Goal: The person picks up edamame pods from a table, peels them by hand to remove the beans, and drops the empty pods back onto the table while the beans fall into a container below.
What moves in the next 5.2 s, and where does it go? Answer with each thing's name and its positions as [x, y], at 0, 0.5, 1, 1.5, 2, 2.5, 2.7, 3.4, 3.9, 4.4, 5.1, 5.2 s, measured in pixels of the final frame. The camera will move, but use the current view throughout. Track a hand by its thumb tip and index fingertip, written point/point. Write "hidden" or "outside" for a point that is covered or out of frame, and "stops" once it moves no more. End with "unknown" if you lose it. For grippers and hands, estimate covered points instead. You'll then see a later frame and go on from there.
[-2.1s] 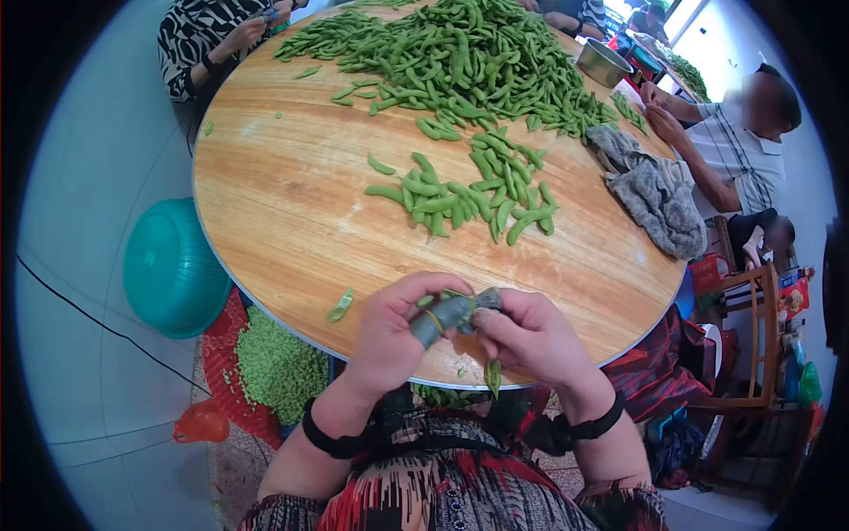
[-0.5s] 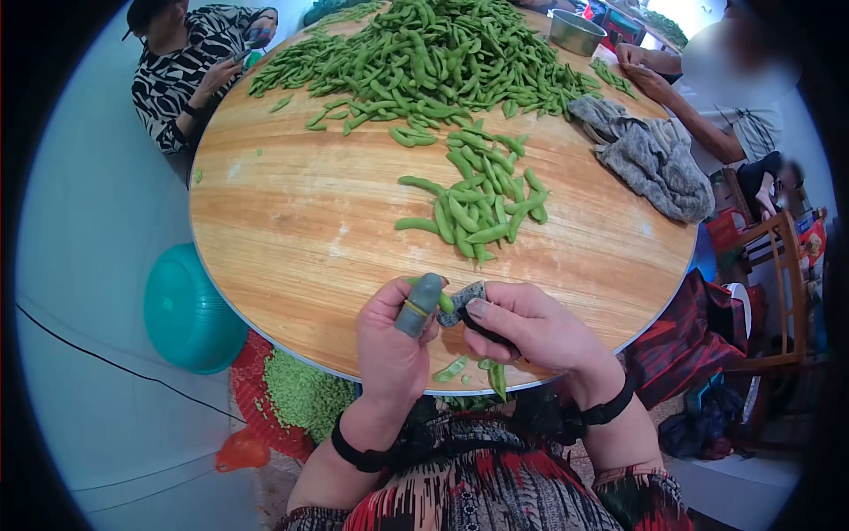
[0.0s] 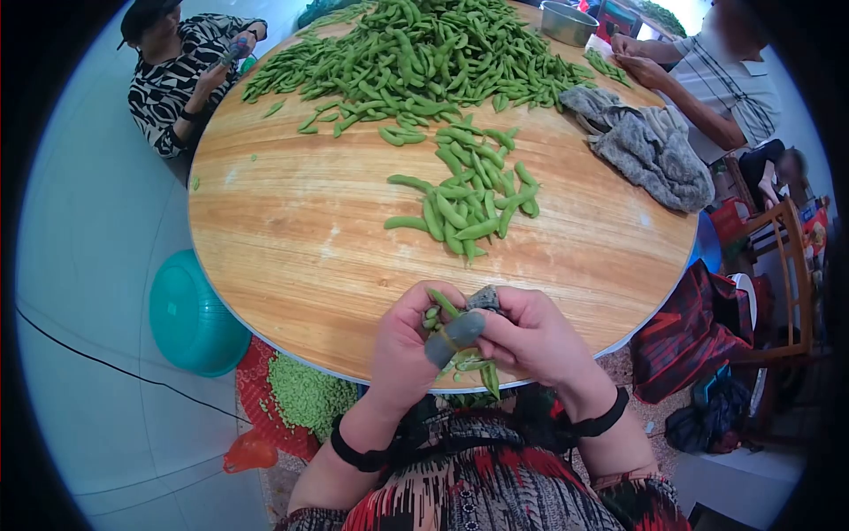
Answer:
green edamame pod: [446, 305] [499, 357] hidden hidden hidden hidden hidden hidden hidden hidden hidden hidden
green edamame pod: [478, 230] [473, 234] [441, 315] [450, 330] [448, 307] [450, 323] [491, 385] hidden hidden hidden hidden hidden
green edamame pod: hidden hidden hidden hidden hidden hidden [442, 220] [451, 317] [457, 302] [467, 309] [478, 320] [479, 328]
left hand: [468, 320]/[464, 308] [478, 363]/[503, 343] [428, 304]/[437, 287] [443, 329]/[451, 317] [443, 321]/[450, 288] [433, 333]/[446, 293] [474, 380]/[496, 345] [450, 331]/[454, 305] [471, 320]/[460, 289] [451, 322]/[466, 267] [460, 337]/[468, 274] [466, 344]/[482, 286]
right hand: [474, 318]/[475, 338] [493, 242]/[505, 231] [467, 318]/[474, 344] [472, 322]/[471, 347] [474, 310]/[480, 336] [437, 236]/[447, 234] [467, 228]/[481, 225] [476, 323]/[472, 345] [481, 316]/[479, 330] [473, 316]/[486, 306] [481, 293]/[477, 299] [486, 294]/[480, 297]

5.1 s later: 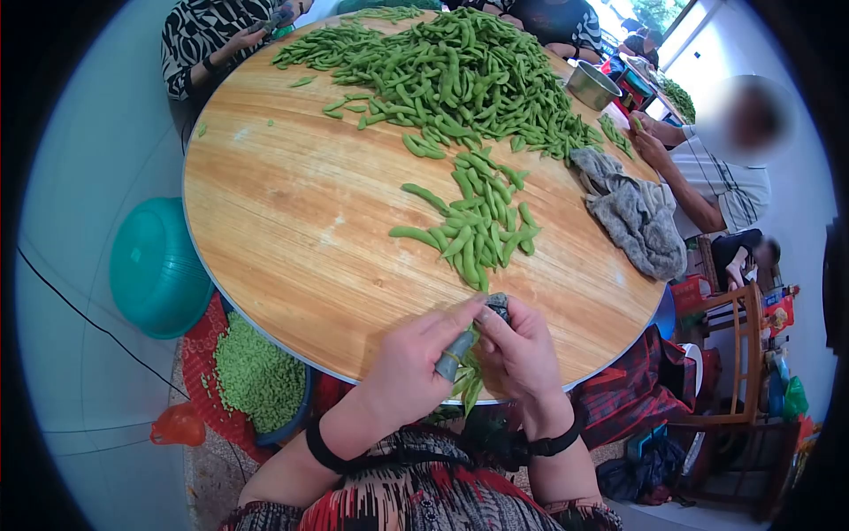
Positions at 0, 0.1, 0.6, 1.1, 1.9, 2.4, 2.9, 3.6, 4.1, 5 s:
green edamame pod: hidden hidden hidden hidden hidden [472, 330] [477, 337] [469, 298] [481, 311] [498, 348]
left hand: [451, 348]/[476, 291] [459, 355]/[492, 304] [455, 343]/[470, 313] [448, 341]/[450, 328] [477, 338]/[490, 305] [463, 313]/[464, 299] [465, 321]/[475, 317] [466, 298]/[475, 271] [474, 324]/[484, 273] [444, 285]/[454, 268]
right hand: [480, 311]/[474, 316] [485, 312]/[479, 314] [487, 313]/[482, 322] [482, 318]/[478, 318] [499, 300]/[512, 297] [498, 335]/[485, 357] [492, 338]/[479, 352] [487, 305]/[481, 325] [495, 291]/[489, 279] [493, 309]/[510, 303]

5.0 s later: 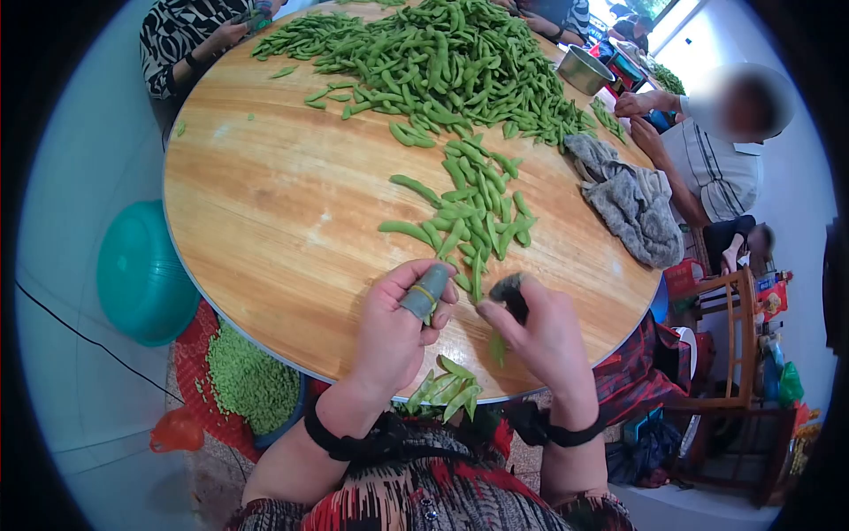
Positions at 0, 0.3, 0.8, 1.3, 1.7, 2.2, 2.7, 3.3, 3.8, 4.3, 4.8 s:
green edamame pod: [497, 348] [476, 334] hidden hidden hidden hidden hidden hidden hidden hidden hidden
green edamame pod: [478, 276] [487, 278] [476, 339] [475, 332] [478, 316] [460, 295] [443, 275] hidden hidden hidden hidden
green edamame pod: hidden hidden [462, 277] [462, 277] [462, 277] [462, 277] [462, 277] [462, 277] [443, 318] [425, 309] [422, 321]
left hand: [440, 285]/[451, 267] [460, 297]/[471, 276] [476, 314]/[480, 306] [472, 308]/[474, 303] [466, 305]/[464, 281] [438, 290]/[448, 269] [420, 275]/[431, 264] [169, 327]/[183, 317] [383, 370]/[390, 332] [414, 305]/[420, 299] [420, 312]/[426, 308]
right hand: [492, 307]/[508, 300] [493, 307]/[505, 305] [493, 335]/[481, 354] [484, 335]/[478, 350] [494, 309]/[490, 325] [444, 328]/[464, 327] [448, 299]/[461, 306] [471, 322]/[486, 320] [460, 331]/[456, 335] [457, 330]/[442, 354] [436, 335]/[436, 357]

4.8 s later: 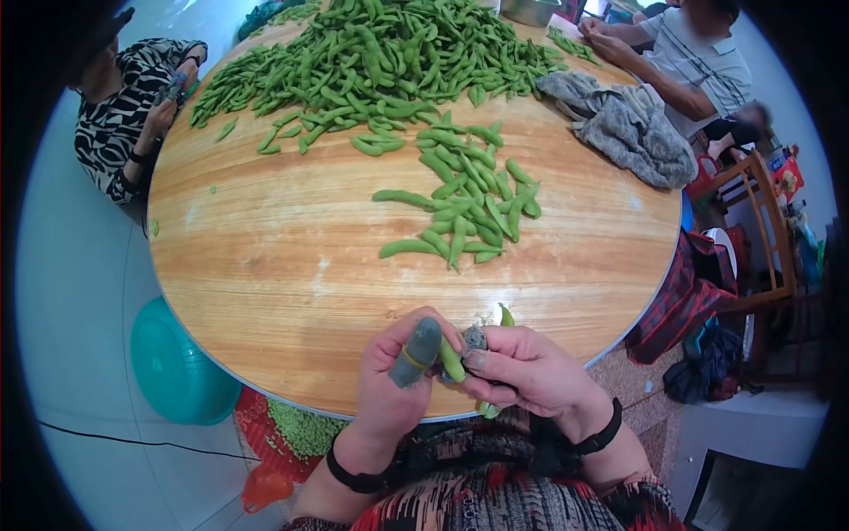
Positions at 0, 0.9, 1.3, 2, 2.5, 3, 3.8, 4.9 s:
green edamame pod: [450, 357] [489, 320] [510, 327] [517, 322] hidden hidden hidden hidden
green edamame pod: hidden hidden hidden [494, 259] [490, 257] [494, 282] [499, 330] [504, 399]
left hand: [444, 347]/[450, 341] [501, 332]/[484, 285] [506, 330]/[489, 288] [496, 347]/[500, 326] [467, 343]/[470, 323] [514, 331]/[517, 303] [480, 321]/[481, 312] [488, 400]/[510, 373]
right hand: [470, 357]/[476, 380] [523, 307]/[523, 298] [520, 301]/[516, 280] [528, 279]/[520, 268] [515, 258]/[527, 253] [537, 318]/[543, 312] [526, 317]/[509, 331] [502, 328]/[505, 302]

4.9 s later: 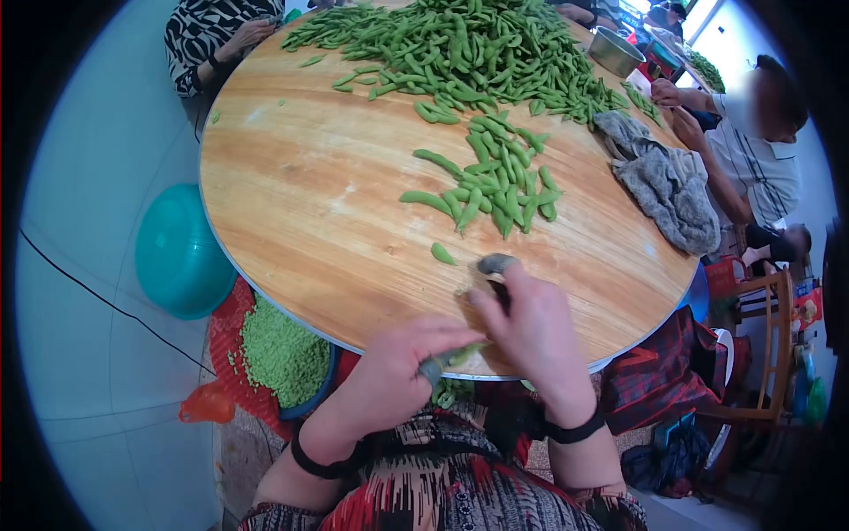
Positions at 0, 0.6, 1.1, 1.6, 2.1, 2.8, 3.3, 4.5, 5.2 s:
short green edamame pod: [442, 254] [456, 289] [472, 303] [472, 283] [515, 343] [510, 342] hidden hidden hidden
green edamame pod: hidden hidden hidden hidden [554, 193] [507, 278] [497, 300] [474, 328] [500, 344]
left hand: [445, 351]/[475, 331] [450, 295]/[460, 270] [465, 281]/[471, 282] [477, 282]/[479, 277] [505, 337]/[524, 323] [482, 315]/[491, 285] [489, 318]/[494, 303] [463, 306]/[469, 307] [482, 351]/[504, 335]
right hand: [483, 290]/[495, 271] [473, 290]/[479, 290] [493, 305]/[485, 338] [490, 294]/[487, 306] [549, 219]/[567, 217] [520, 288]/[533, 287] [518, 297]/[500, 308] [501, 318]/[489, 341] [523, 259]/[528, 245]

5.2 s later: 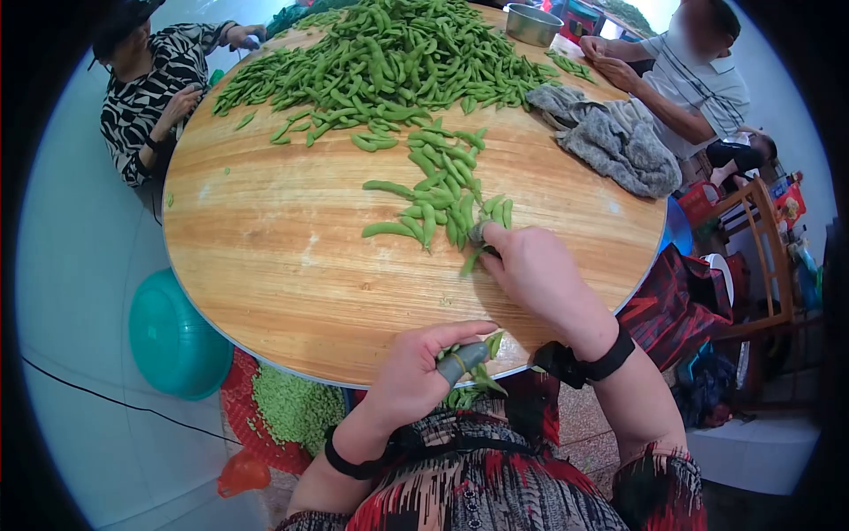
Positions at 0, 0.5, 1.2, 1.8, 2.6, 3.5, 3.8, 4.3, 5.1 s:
green edamame pod: [471, 260] [450, 324] [446, 303] [460, 321] [483, 348] hidden hidden hidden hidden
green edamame pod: hidden [487, 240] [487, 240] [487, 240] [480, 251] [447, 303] [451, 298] [466, 321] [460, 366]
green edamame pod: hidden hidden hidden hidden hidden [463, 234] [463, 234] [467, 220] [452, 338]
left hand: [476, 356]/[493, 336] [434, 315]/[443, 301] [466, 320]/[454, 296] [447, 314]/[463, 293] [456, 310]/[465, 286] [477, 318]/[473, 301] [456, 308]/[454, 281] [461, 317]/[468, 299] [443, 317]/[442, 303]
right hand: [492, 259]/[493, 244] [479, 326]/[485, 356] [476, 323]/[484, 334] [469, 299]/[476, 294] [506, 275]/[515, 278] [472, 323]/[476, 341] [477, 310]/[479, 331] [488, 231]/[486, 216] [490, 339]/[488, 365]

